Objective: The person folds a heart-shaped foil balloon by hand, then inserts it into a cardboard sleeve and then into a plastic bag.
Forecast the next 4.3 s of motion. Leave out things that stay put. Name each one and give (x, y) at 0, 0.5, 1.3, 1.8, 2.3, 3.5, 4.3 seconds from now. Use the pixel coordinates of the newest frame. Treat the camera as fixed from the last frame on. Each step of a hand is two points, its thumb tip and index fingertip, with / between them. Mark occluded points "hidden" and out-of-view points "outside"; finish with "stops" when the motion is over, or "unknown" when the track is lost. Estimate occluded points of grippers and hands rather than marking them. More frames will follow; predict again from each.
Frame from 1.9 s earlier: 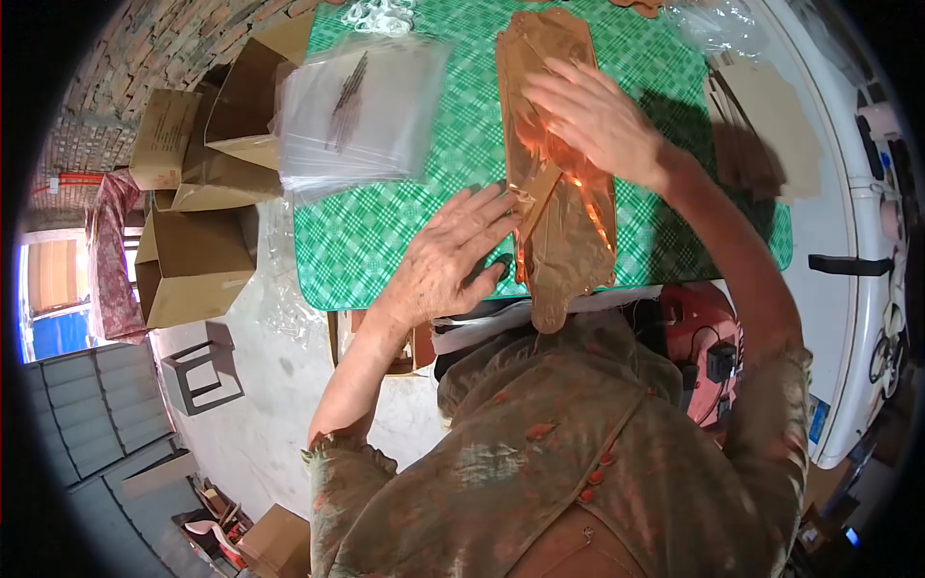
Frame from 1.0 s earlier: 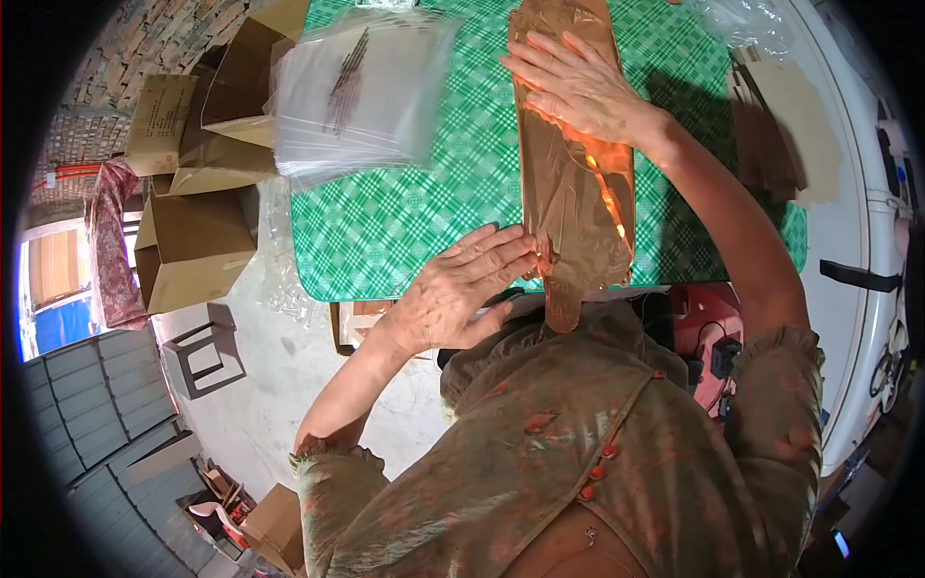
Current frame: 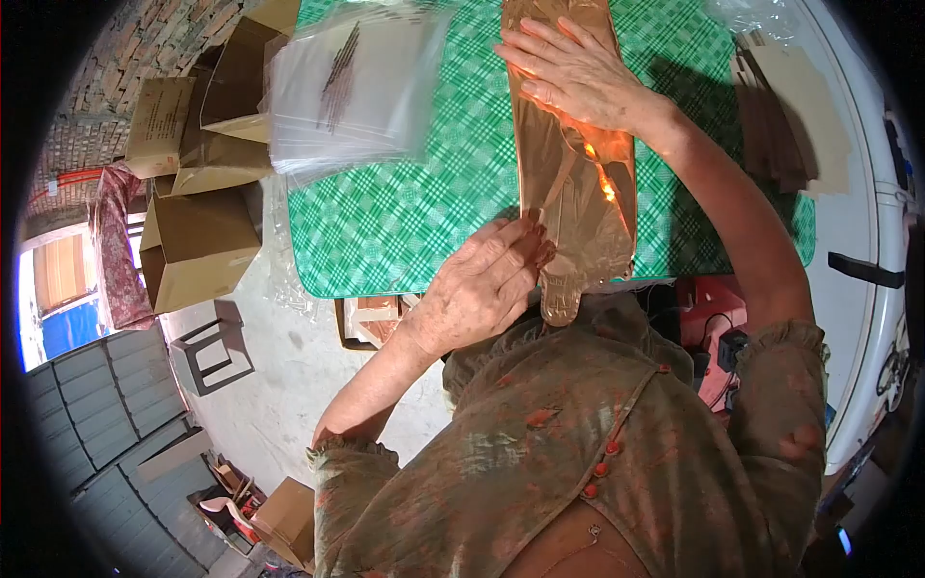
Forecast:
rose-gold foil balloon: (574, 147) (574, 136) (576, 128) (582, 126) (578, 117) (572, 124) (574, 130)
left hand: (522, 284)/(540, 259) (564, 255)/(572, 178) (583, 222)/(603, 167) (595, 165)/(601, 106) (605, 147)/(623, 115) (594, 122)/(623, 90) (594, 116)/(618, 86)
right hand: (527, 87)/(500, 47) (526, 88)/(500, 47) (525, 92)/(501, 46) (530, 92)/(503, 41) (550, 28)/(522, 14) outside (655, 205)/(633, 196)

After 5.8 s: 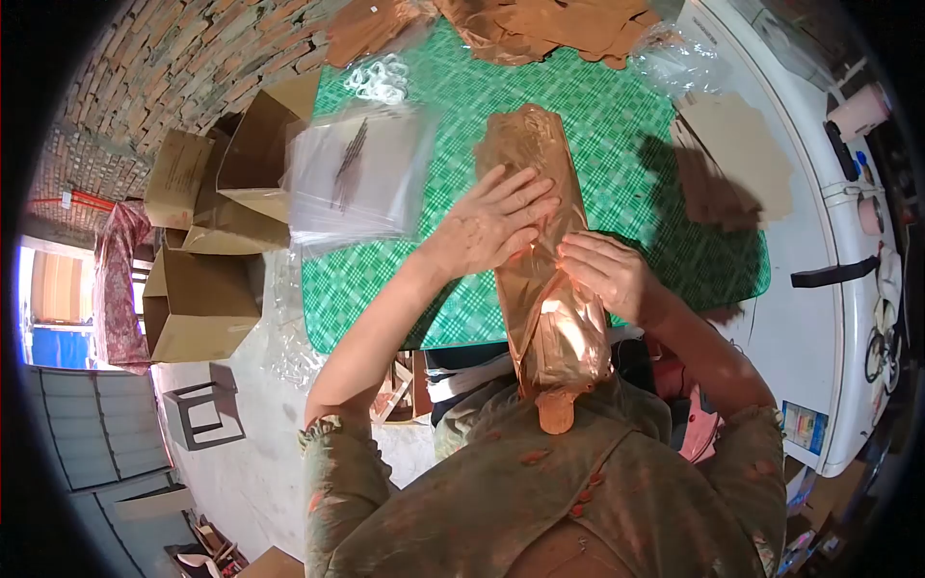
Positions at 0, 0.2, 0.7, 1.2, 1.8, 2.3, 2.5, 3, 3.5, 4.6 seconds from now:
rose-gold foil balloon: (538, 254) (538, 256) (534, 186) (530, 175) (531, 173) (531, 173) (534, 171) (536, 169) (537, 169) (548, 163)
left hand: (533, 236)/(556, 199) (534, 239)/(556, 203) (522, 238)/(548, 208) (498, 234)/(501, 212) (504, 246)/(488, 241) (497, 231)/(488, 233) (495, 222)/(486, 226) (499, 217)/(486, 206) (556, 242)/(548, 178) (559, 225)/(556, 165)
right hand: (582, 281)/(565, 261) (580, 284)/(561, 263) (554, 211)/(549, 222) (553, 194)/(552, 208) (556, 190)/(554, 202) (548, 184)/(554, 202) (553, 184)/(554, 201) (553, 185)/(554, 202) (553, 183)/(548, 199) (594, 216)/(591, 183)

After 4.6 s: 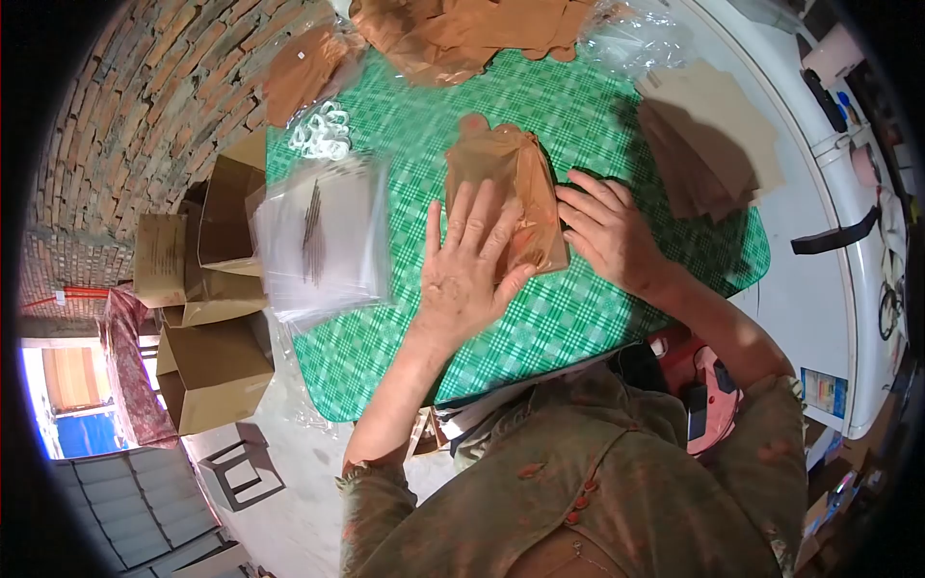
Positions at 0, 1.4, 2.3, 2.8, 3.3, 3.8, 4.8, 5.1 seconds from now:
left hand: (530, 266)/(515, 200) (529, 239)/(523, 188) (535, 245)/(521, 186) (538, 251)/(535, 200) (538, 250)/(539, 204) (528, 244)/(537, 204) (541, 228)/(546, 182) (534, 185)/(526, 142)
right hand: (569, 240)/(559, 207) (570, 250)/(562, 228) (504, 157)/(510, 159) (515, 147)/(517, 143) (519, 141)/(515, 134) (545, 293)/(528, 248) (544, 333)/(539, 267) (550, 330)/(537, 265)

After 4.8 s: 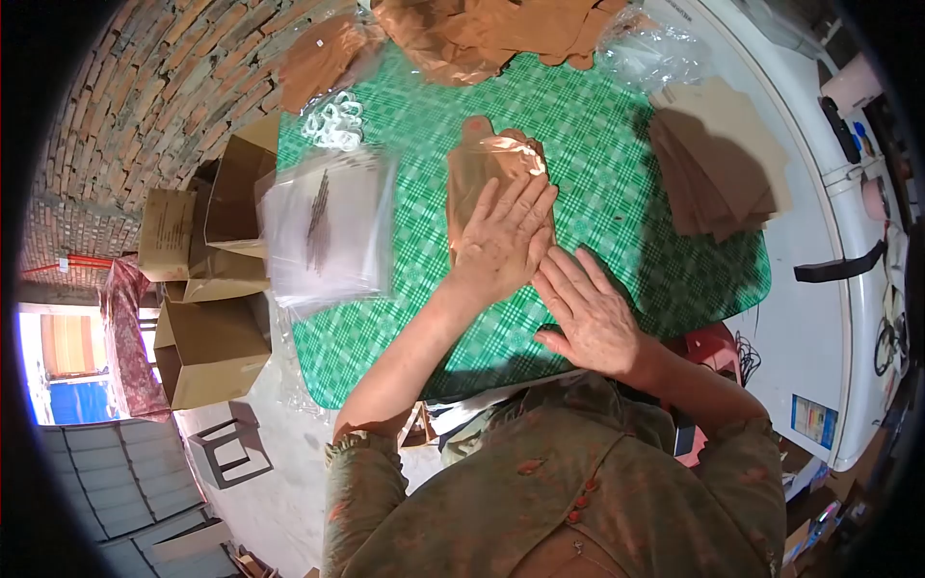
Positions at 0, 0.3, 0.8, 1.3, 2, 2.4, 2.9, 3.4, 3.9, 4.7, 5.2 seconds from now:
rose-gold foil balloon: (500, 210) (498, 208) (501, 210) (504, 209) (471, 201) (518, 342) (521, 359) (522, 356) (521, 352) (511, 321) (511, 322)
left hand: (543, 235)/(553, 190) (540, 192)/(536, 148) (491, 237)/(473, 185) (491, 233)/(473, 181) (443, 209)/(417, 158) (480, 364)/(501, 348) (487, 396)/(493, 373) (492, 397)/(495, 384) (490, 396)/(495, 383) (484, 356)/(474, 358) (483, 350)/(473, 361)
right hand: (538, 339)/(538, 273) (544, 336)/(537, 271) (542, 336)/(537, 273) (522, 182)/(537, 152) (509, 166)/(523, 154) (579, 348)/(560, 332) (582, 374)/(565, 364) (577, 366)/(562, 358) (581, 371)/(565, 365) (570, 344)/(578, 340) (571, 345)/(577, 343)

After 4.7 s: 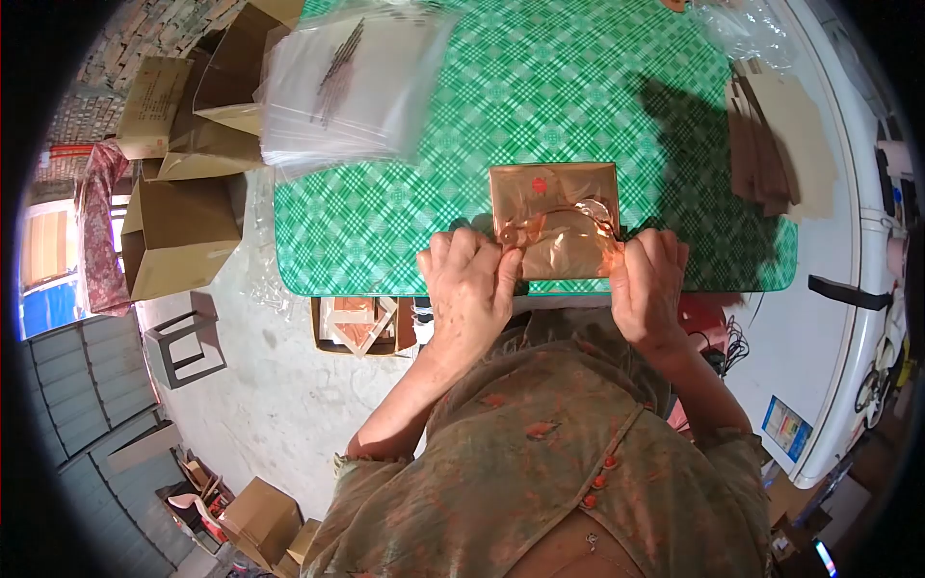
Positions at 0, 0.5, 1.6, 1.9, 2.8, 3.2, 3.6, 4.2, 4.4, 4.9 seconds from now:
rose-gold foil balloon: (555, 221) (553, 222) (551, 221) (553, 197) (546, 226) (543, 220) (544, 195) stops
left hand: (515, 254)/(502, 255) (513, 247)/(499, 257) (575, 305)/(572, 219) (570, 274)/(573, 190) (496, 286)/(508, 254) (496, 287)/(505, 258) (504, 245)/(491, 239) (501, 236)/(489, 239) (501, 242)/(495, 235) (502, 249)/(496, 237)
right hand: (611, 266)/(623, 263) (610, 267)/(621, 266) (608, 262)/(622, 259) (610, 236)/(623, 229) (610, 277)/(604, 259) (618, 268)/(611, 250) (607, 246)/(620, 248) (600, 238)/(611, 243) (600, 236)/(612, 242) (595, 254)/(613, 217)

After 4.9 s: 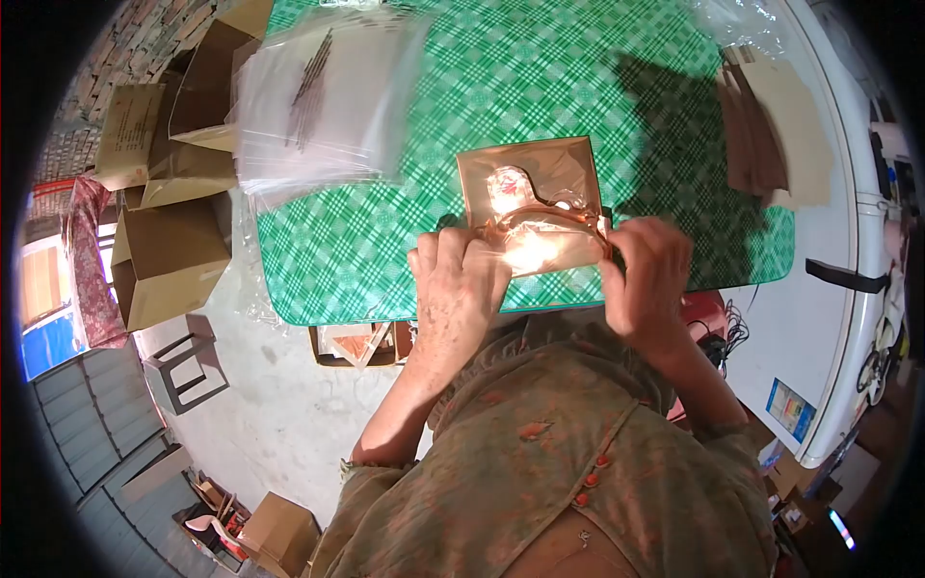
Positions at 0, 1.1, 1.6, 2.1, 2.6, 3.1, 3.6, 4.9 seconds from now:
rose-gold foil balloon: (532, 207) (532, 206) (533, 206) (533, 210) (533, 207) (533, 207) (535, 206) (562, 265)
left hand: (497, 264)/(491, 254) (536, 290)/(527, 246) (575, 301)/(545, 200) (574, 300)/(544, 200) (575, 305)/(537, 214) (578, 303)/(538, 207) unknown
right hand: (593, 264)/(611, 229) (544, 316)/(536, 244) (554, 305)/(558, 235) (553, 279)/(566, 177) (532, 214)/(528, 139) (496, 170)/(477, 123) (547, 140)/(562, 140) (615, 271)/(605, 290)

